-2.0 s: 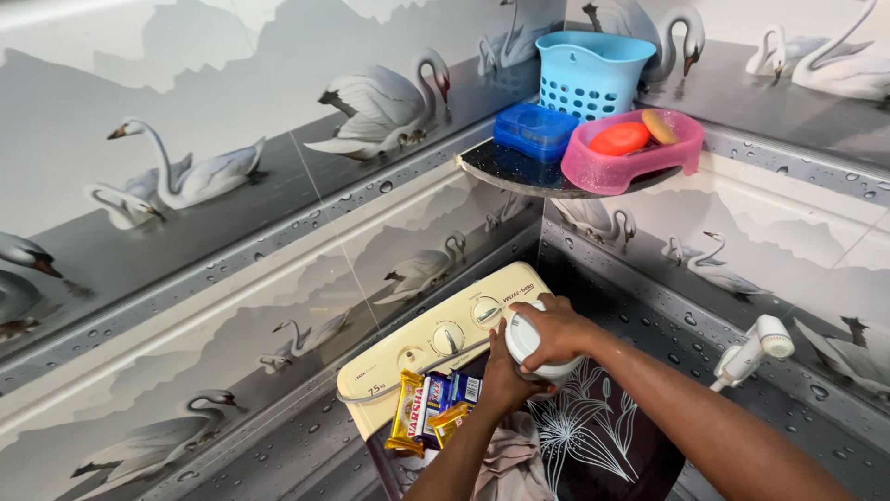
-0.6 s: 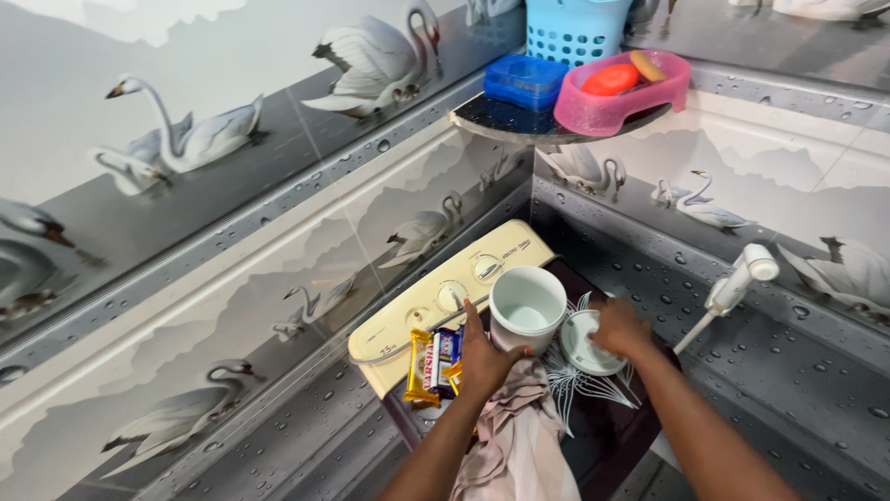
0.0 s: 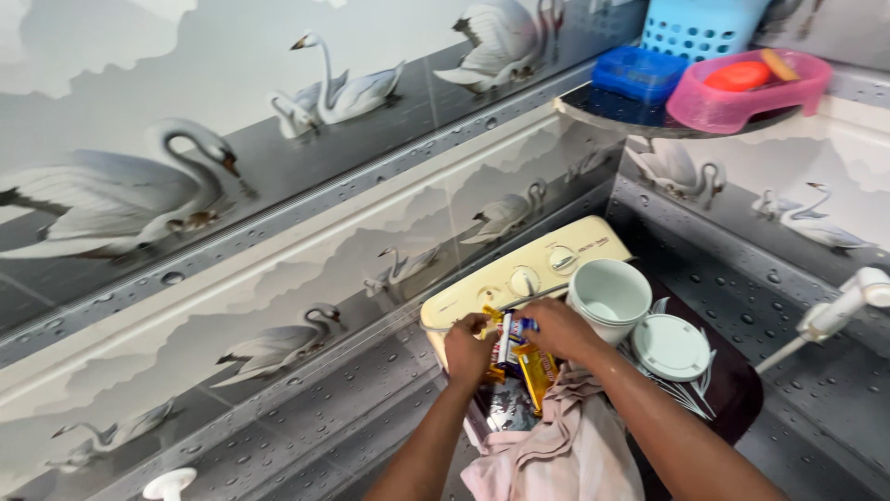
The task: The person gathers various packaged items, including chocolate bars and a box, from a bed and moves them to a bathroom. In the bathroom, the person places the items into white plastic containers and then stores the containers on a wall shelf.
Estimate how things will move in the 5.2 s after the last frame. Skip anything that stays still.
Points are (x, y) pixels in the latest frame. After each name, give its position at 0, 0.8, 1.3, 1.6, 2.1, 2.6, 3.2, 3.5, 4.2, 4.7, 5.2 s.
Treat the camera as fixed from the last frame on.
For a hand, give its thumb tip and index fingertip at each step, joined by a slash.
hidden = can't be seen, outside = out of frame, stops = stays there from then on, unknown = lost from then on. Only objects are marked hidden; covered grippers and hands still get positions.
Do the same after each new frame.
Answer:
yellow wrapped bar: (496, 341) (489, 326) (511, 292) (542, 265) (560, 262) (577, 245) (633, 262) (621, 286) (597, 292) (604, 288) (604, 288)
yellow wrapped bar: (534, 373) (536, 366) (596, 255) (616, 278) (597, 297) (606, 288) hidden hidden hidden hidden hidden
left hand: (499, 330)/(486, 318) (483, 343)/(463, 323) (504, 291)/(491, 265) (534, 258)/(520, 231) (557, 251)/(541, 222) (578, 236)/(563, 205) (633, 240)/(624, 212) (584, 261)/(574, 243) (579, 283)/(576, 273) (524, 320)/(510, 308) (523, 355)/(498, 329)
right hand: (525, 332)/(518, 316) (540, 362)/(535, 341) (606, 252)/(598, 226) (619, 273)/(608, 253) (603, 285)/(595, 286) (609, 238)/(605, 212) (644, 250)/(631, 218) (636, 270)/(622, 257) (612, 284)/(599, 268) (548, 302)/(535, 280) (550, 357)/(521, 310)

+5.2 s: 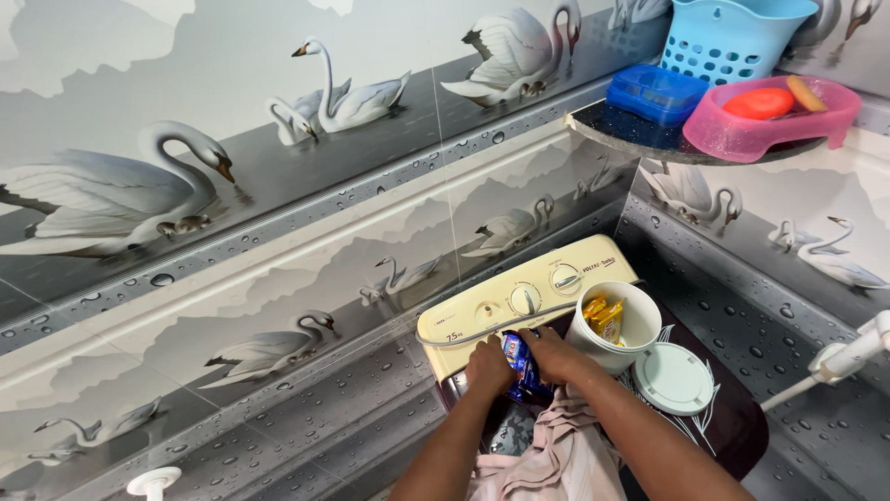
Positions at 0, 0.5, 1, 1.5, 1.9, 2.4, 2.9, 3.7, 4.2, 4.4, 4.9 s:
white plastic container: (613, 328) (613, 328) (613, 328) (613, 328) (613, 328) (613, 328) (617, 344) (617, 345) (616, 329) (618, 328) (642, 335)
round white lid: (673, 377) (673, 377) (673, 377) (673, 377) (673, 377) (673, 377) (673, 377) (673, 377) (682, 387) (673, 378) (705, 297)
blue wrapped bar: (512, 362) (517, 356) (528, 301) (571, 266) (588, 270) (654, 273) (658, 322) (632, 330) (648, 332) stops
blue wrapped bar: (528, 373) (533, 388) (593, 295) (628, 320) (612, 327) (615, 328) (615, 328) hidden hidden hidden hidden
left hand: (518, 375)/(494, 346) (522, 370)/(507, 348) (522, 308)/(510, 280) (559, 277)/(547, 249) (569, 283)/(560, 255) (624, 296)/(616, 258) (611, 354)/(582, 287) (612, 354)/(581, 287) (670, 367)/(649, 291) (671, 387)/(661, 312) (636, 302)/(592, 266)
right hand: (545, 379)/(518, 328) (547, 369)/(521, 346) (613, 296)/(598, 269) (646, 319)/(617, 299) (629, 313)/(606, 297) (639, 271)/(632, 246) (646, 328)/(628, 307) (633, 331)/(614, 313) (653, 372)/(663, 321) (647, 415)/(653, 344) (669, 336)/(694, 270)

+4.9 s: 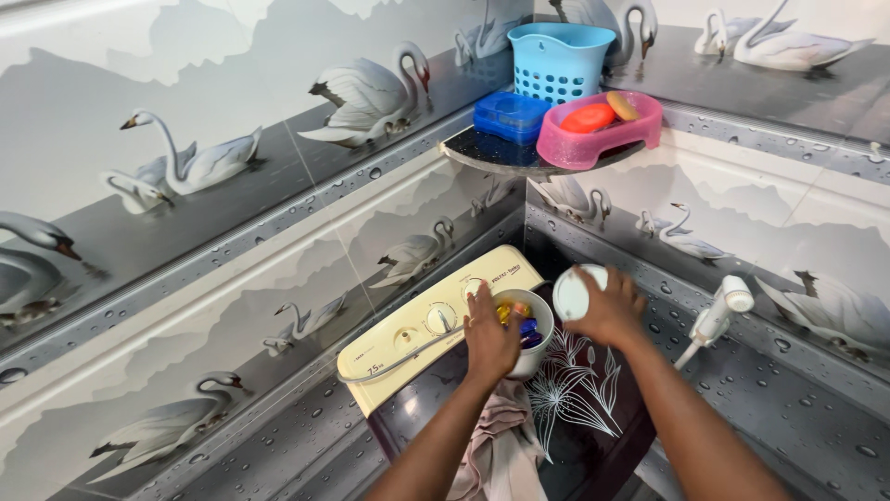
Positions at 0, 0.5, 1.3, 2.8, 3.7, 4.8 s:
white plastic container: (524, 338) (510, 356) (514, 354) (501, 351) (511, 350) (526, 350)
round white lid: (578, 292) (501, 321) (498, 319) (486, 333) (512, 333) (528, 328)
left hand: (521, 307)/(482, 280) (451, 305)/(471, 304) (501, 361)/(473, 306) (520, 367)/(488, 309) (525, 370)/(490, 317) (512, 387)/(494, 321)
right hand: (563, 332)/(574, 268) (514, 361)/(492, 295) (506, 352)/(493, 295) (456, 297)/(475, 240) (469, 307)/(486, 278) (549, 379)/(543, 355)

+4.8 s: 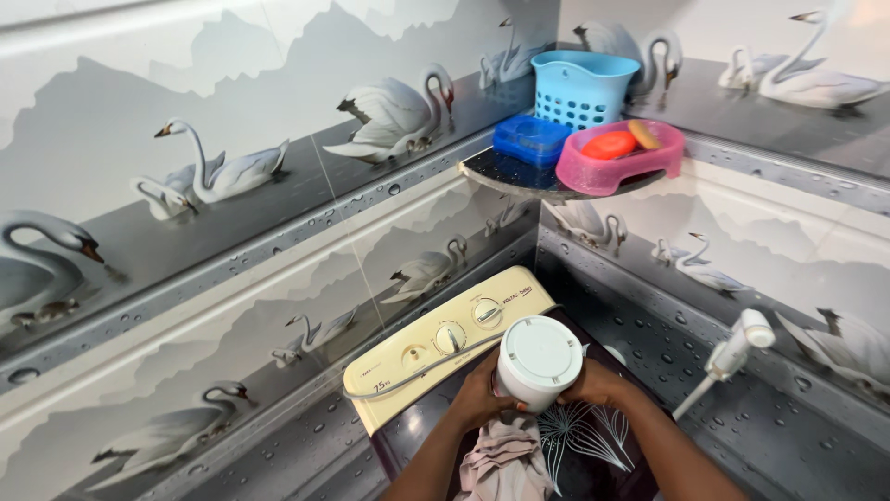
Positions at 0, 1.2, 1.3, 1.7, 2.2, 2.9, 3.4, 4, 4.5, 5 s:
white plastic container: (537, 373) outside outside hidden hidden hidden hidden hidden hidden hidden
round white lid: (541, 351) outside outside hidden hidden hidden hidden hidden hidden hidden
left hand: (524, 411)/(506, 342) outside outside unknown
right hand: (560, 405)/(553, 379) outside outside unknown

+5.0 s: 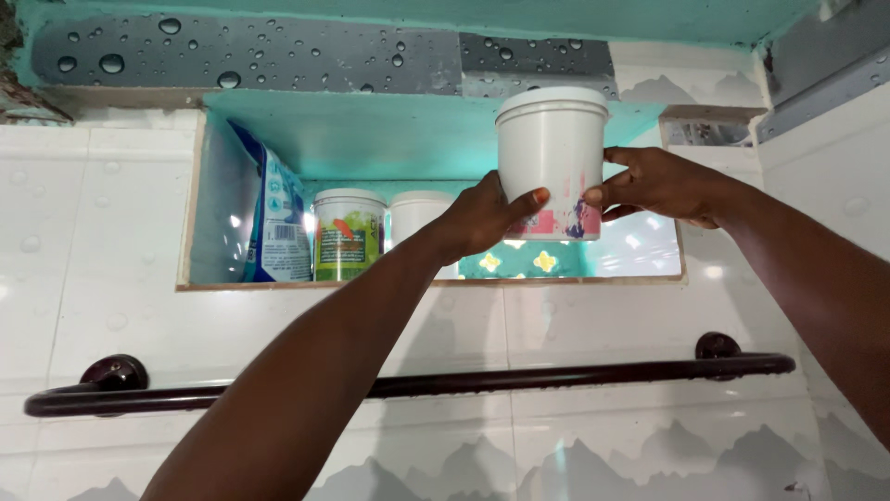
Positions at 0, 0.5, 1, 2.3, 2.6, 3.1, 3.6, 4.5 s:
white plastic container: (551, 167) (554, 203) (521, 228) (506, 238) stops
round white lid: (552, 103) (557, 149) (523, 181) (506, 197) stops
left hand: (549, 189)/(524, 185) (551, 222)/(518, 228) (518, 244)/(472, 255) (462, 262)/(480, 232) (444, 246)/(444, 243) (444, 240)/(460, 227) (482, 221)/(446, 160) (332, 367)/(267, 285)
right hand: (587, 197)/(595, 159) (580, 227)/(580, 185) (544, 245)/(544, 209) (519, 245)/(498, 249) (524, 239)/(513, 249) (544, 253)/(504, 247) (526, 248)/(519, 164) (602, 393)/(604, 252)

